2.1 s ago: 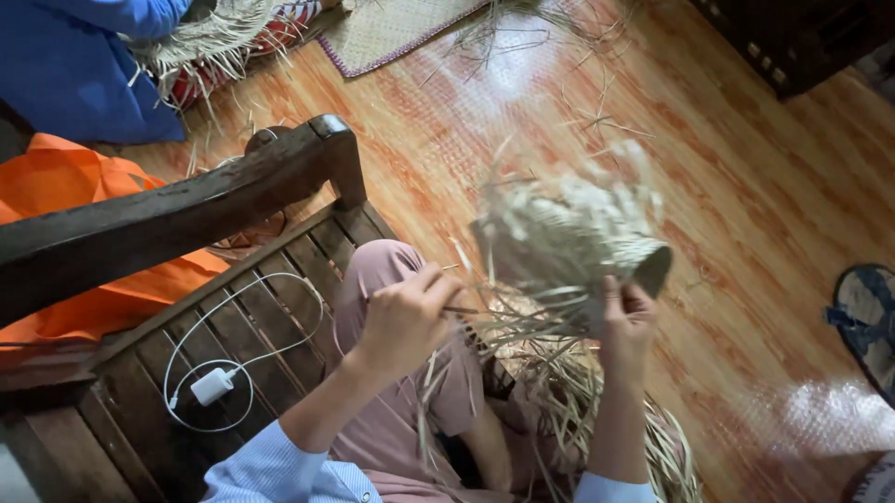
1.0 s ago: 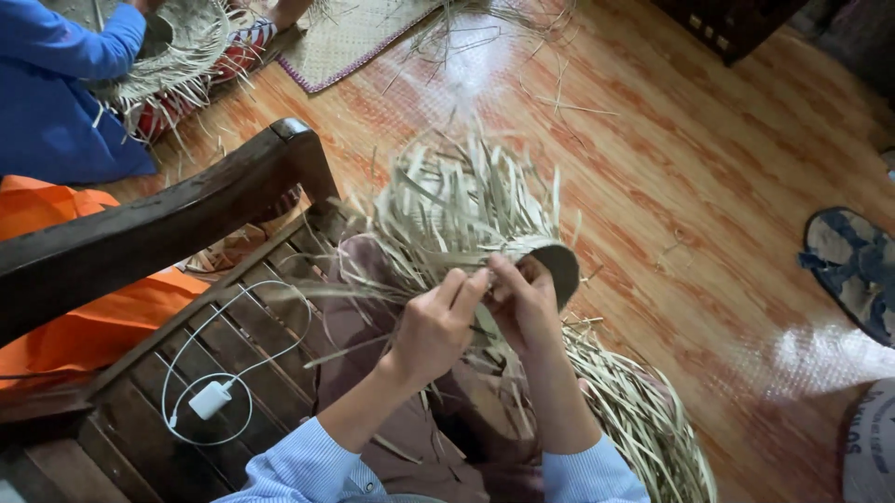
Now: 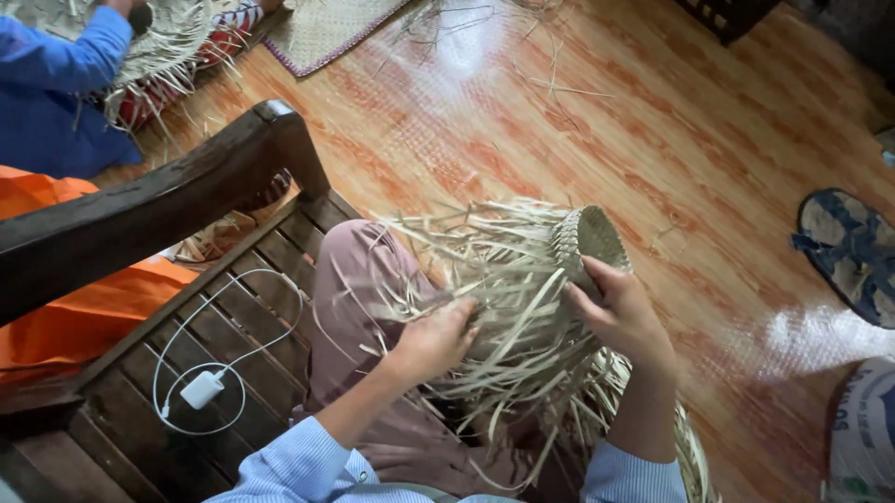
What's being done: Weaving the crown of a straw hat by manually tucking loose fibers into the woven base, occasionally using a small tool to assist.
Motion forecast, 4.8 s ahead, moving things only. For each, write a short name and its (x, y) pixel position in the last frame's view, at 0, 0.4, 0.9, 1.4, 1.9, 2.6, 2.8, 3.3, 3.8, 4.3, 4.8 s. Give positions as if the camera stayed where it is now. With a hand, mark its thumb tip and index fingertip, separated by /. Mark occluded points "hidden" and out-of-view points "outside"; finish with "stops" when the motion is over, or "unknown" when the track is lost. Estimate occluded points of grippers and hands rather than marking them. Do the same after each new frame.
partly woven straw hat: (529, 286) (534, 284) (546, 260) (579, 325) (601, 366) (606, 367) (618, 365) (598, 330) (578, 320) (575, 329) (578, 322)
thin dark weaving tool: hidden (459, 319) (503, 293) (572, 252) (585, 246) (589, 269) (588, 260) (567, 231) (565, 250) (546, 226) (544, 223)
left hand: (480, 334)/(478, 312) (452, 337)/(461, 315) (446, 455)/(436, 439) (601, 272)/(609, 263) (600, 288)/(593, 283) (613, 293)/(601, 291) (619, 289)/(605, 292) (592, 271)/(580, 270) (595, 285)/(587, 279) (562, 266)/(557, 264) (560, 248)/(556, 260)
right hand: (574, 293)/(566, 278) (572, 286)/(581, 301) (568, 300)/(553, 289) (630, 336)/(614, 318) (696, 361)/(687, 351) (669, 366)/(680, 334) (681, 350)/(694, 336) (668, 313)/(681, 299) (627, 313)/(631, 305) (653, 311)/(652, 306) (662, 290)/(658, 301)

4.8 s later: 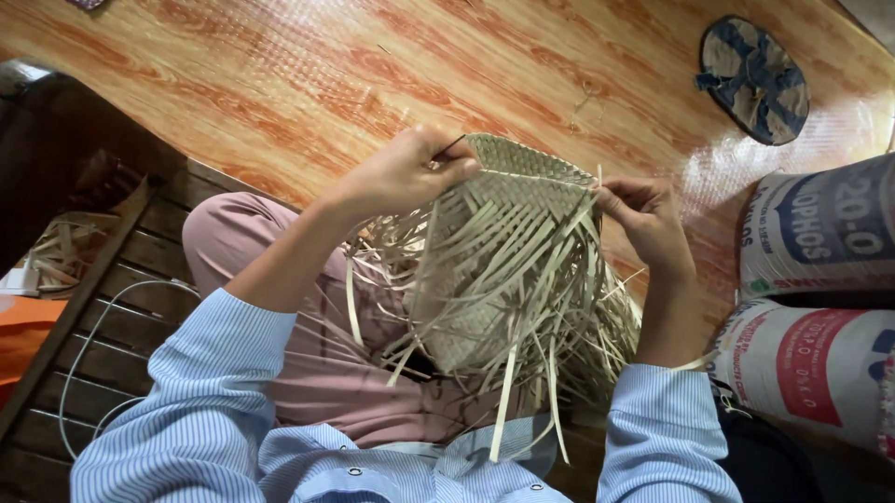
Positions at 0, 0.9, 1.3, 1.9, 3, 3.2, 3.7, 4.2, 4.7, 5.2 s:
partly woven straw hat: (506, 251) (466, 283) (462, 295) (480, 273) (464, 230) (465, 234) (463, 230) (448, 216) (454, 229) (458, 246)
thin dark weaving tool: (442, 151) (483, 183) (488, 205) (453, 157) (432, 119) (450, 141) (391, 171) (348, 135) (384, 167) (430, 194)
left hand: (467, 176)/(467, 191) (491, 202)/(503, 198) (495, 225)/(512, 210) (468, 204)/(468, 203) (450, 161)/(452, 159) (466, 165)/(469, 159) (441, 224)/(450, 158) (377, 141)/(368, 150) (406, 178)/(422, 167) (449, 198)/(447, 199)
right hand: (585, 192)/(582, 204) (501, 257)/(501, 232) (509, 247)/(516, 232) (551, 247)/(553, 206) (529, 210)/(526, 199) (511, 213)/(509, 208) (497, 249)/(497, 221) (513, 213)/(517, 195) (510, 207)/(511, 204) (509, 193)/(493, 204)

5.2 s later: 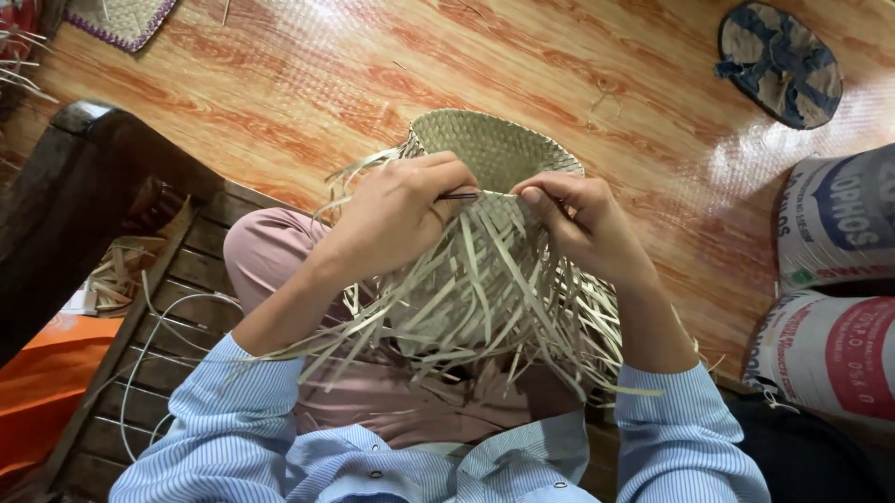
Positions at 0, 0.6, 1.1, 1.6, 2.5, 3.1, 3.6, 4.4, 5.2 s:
partly woven straw hat: (475, 245) (474, 241) (465, 197) (365, 234) (322, 317) (353, 422) (355, 395) (365, 349) (376, 343)
thin dark weaving tool: (446, 197) (397, 179) (420, 229) (336, 250) (126, 302) (208, 392) (236, 353) (334, 363) (337, 324)
left hand: (464, 199)/(463, 201) (438, 185)/(430, 190) (404, 242)/(420, 236) (261, 164)/(270, 181) (208, 297)/(192, 248) (294, 405)/(315, 366) (294, 369)/(319, 320) (355, 361)/(336, 347) (346, 333)/(337, 342)
right hand: (522, 191)/(507, 203) (541, 208)/(542, 207) (524, 228)/(528, 237) (442, 260)/(468, 205) (434, 333)/(496, 259) (414, 370)/(407, 357) (369, 331)/(382, 318) (391, 284)/(404, 285) (347, 283)/(358, 272)

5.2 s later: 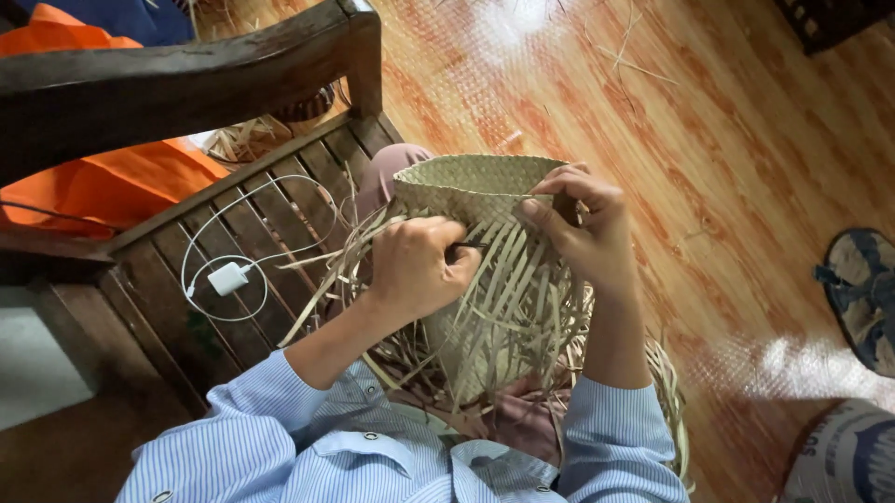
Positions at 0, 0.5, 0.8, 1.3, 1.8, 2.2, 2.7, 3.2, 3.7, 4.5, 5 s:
partly woven straw hat: (489, 272) (492, 275) (496, 280) (509, 292) (519, 302) (516, 305) (523, 303) (530, 303) (530, 301) (532, 294) (535, 294)
thin dark weaving tool: (459, 245) (460, 253) (463, 257) (477, 285) (492, 280) (489, 290) (518, 250) (518, 244) (523, 241) (467, 270) (481, 279)
left hand: (462, 255)/(449, 259) (464, 266)/(453, 266) (468, 269)/(457, 267) (493, 279)/(478, 275) (493, 292)/(483, 289) (489, 300)/(480, 295) (533, 249)/(535, 239) (540, 259)/(535, 245) (541, 259)/(530, 261) (503, 270)/(526, 275) (522, 278)/(529, 280)
right hand: (513, 208)/(525, 206) (518, 209)/(524, 210) (546, 198)/(539, 218) (554, 207)/(557, 237) (551, 212)/(570, 253) (552, 218)/(570, 256) (599, 246)/(596, 246) (585, 271)/(595, 274) (593, 268)/(594, 278) (543, 244)/(553, 211) (538, 250)/(551, 214)

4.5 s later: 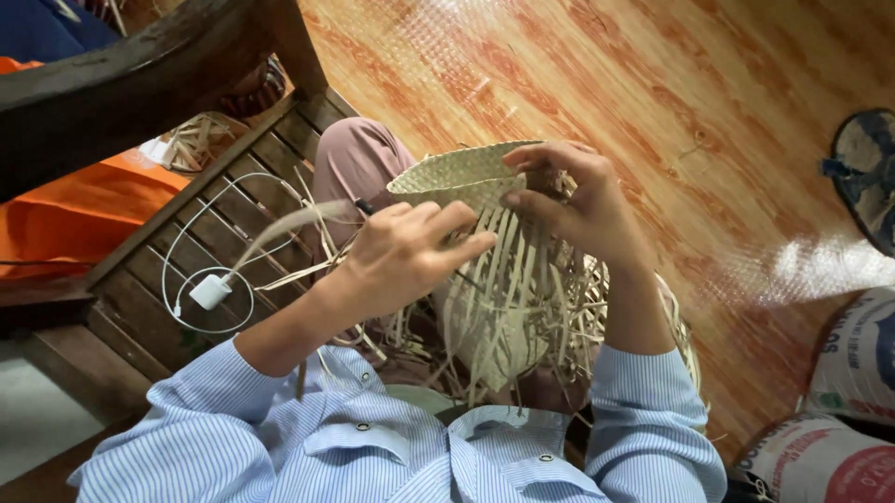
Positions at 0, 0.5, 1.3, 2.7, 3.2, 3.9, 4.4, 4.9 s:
partly woven straw hat: (492, 261) (495, 261) (498, 266) (516, 271) (513, 271) (504, 266) stops
thin dark weaving tool: (420, 249) (436, 255) (438, 265) (444, 250) (441, 253) (427, 261) (439, 258) (444, 253)
left hand: (459, 241)/(482, 242) (479, 246)/(487, 247) (478, 253)/(493, 255) (496, 244)/(510, 245) (487, 243)/(503, 245) (457, 252)/(467, 237) (478, 229)/(492, 226) (487, 235)/(494, 228)
right hand: (494, 206)/(498, 168) (490, 214)/(495, 172) (503, 217)/(507, 171) (534, 208)/(522, 171) (533, 207)/(534, 161) (528, 194)/(530, 196) (520, 204)/(520, 200) (522, 202)/(527, 202)

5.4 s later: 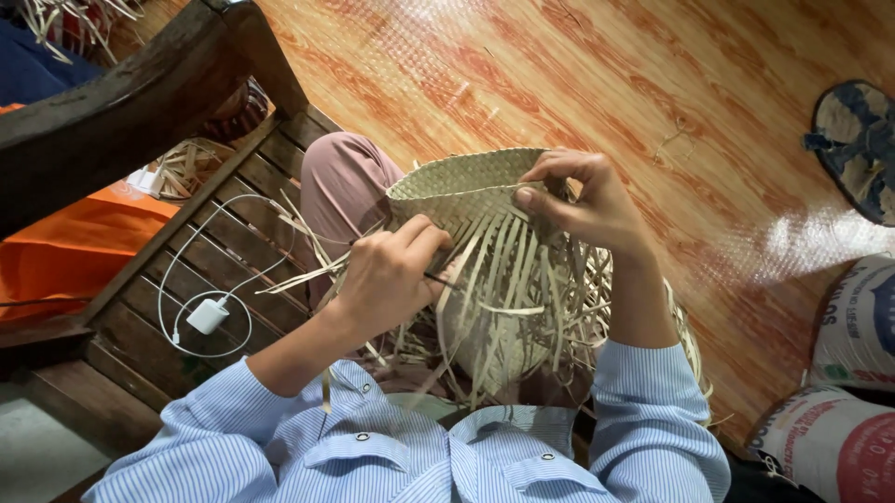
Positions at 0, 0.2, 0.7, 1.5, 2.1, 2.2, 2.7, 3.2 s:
thin dark weaving tool: (420, 272) (429, 265) (452, 255) (449, 260) (449, 253) (447, 254) (454, 259) (445, 251)
left hand: (442, 265)/(446, 244) (457, 259)/(453, 250) (468, 265)/(458, 259) (472, 278)/(465, 263) (482, 248)/(468, 239) (487, 249)/(470, 235) (480, 240)/(478, 246) (473, 244)/(462, 231)
right hand: (512, 198)/(516, 196) (513, 202)/(517, 195) (506, 202)/(511, 198) (501, 209)/(509, 198) (527, 185)/(527, 201) (533, 182)/(532, 201) (518, 212)/(524, 200) (548, 210)/(555, 195)

